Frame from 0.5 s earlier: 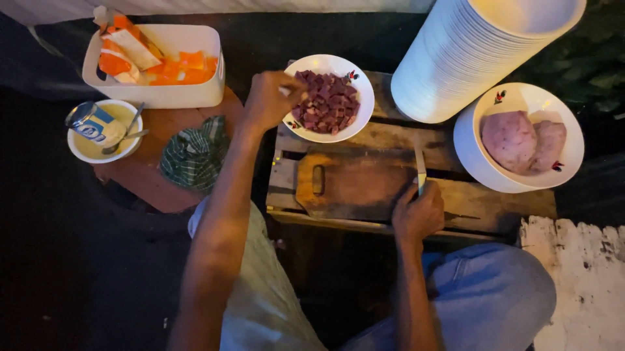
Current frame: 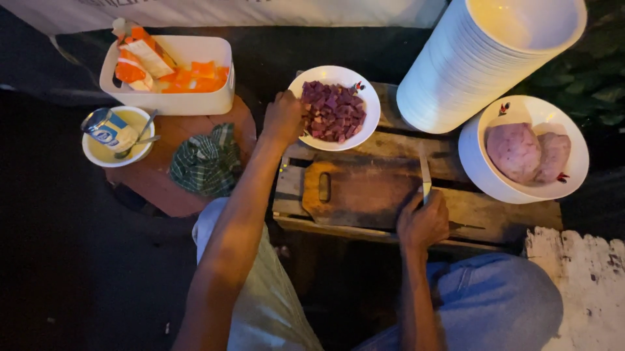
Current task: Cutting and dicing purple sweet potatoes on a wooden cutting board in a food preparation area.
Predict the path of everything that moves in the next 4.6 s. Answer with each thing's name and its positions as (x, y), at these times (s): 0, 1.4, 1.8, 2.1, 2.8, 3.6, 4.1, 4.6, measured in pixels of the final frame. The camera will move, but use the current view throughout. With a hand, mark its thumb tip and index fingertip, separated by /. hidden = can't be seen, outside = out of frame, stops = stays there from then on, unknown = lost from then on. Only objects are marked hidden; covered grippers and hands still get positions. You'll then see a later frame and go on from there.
small kitchen knife: (426, 176) (425, 174) (423, 174) (414, 179) (389, 190) (382, 188) (380, 186) (436, 174)
small purple sweet potato piece: hidden (351, 138) (361, 145) (373, 186) (379, 185) (378, 184) (374, 182) (384, 180)
left hand: (305, 124)/(295, 103) (353, 148)/(359, 134) (362, 153)/(363, 128) (373, 189)/(380, 185) (383, 188)/(383, 187) (377, 188)/(377, 178) (373, 187)/(375, 172) (384, 190)/(384, 171)
right hand: (424, 190)/(427, 198) (423, 189)/(428, 194) (422, 189)/(426, 195) (410, 196)/(413, 193) (388, 210)/(389, 213) (382, 213)/(389, 204) (382, 214)/(386, 213) (437, 190)/(432, 198)

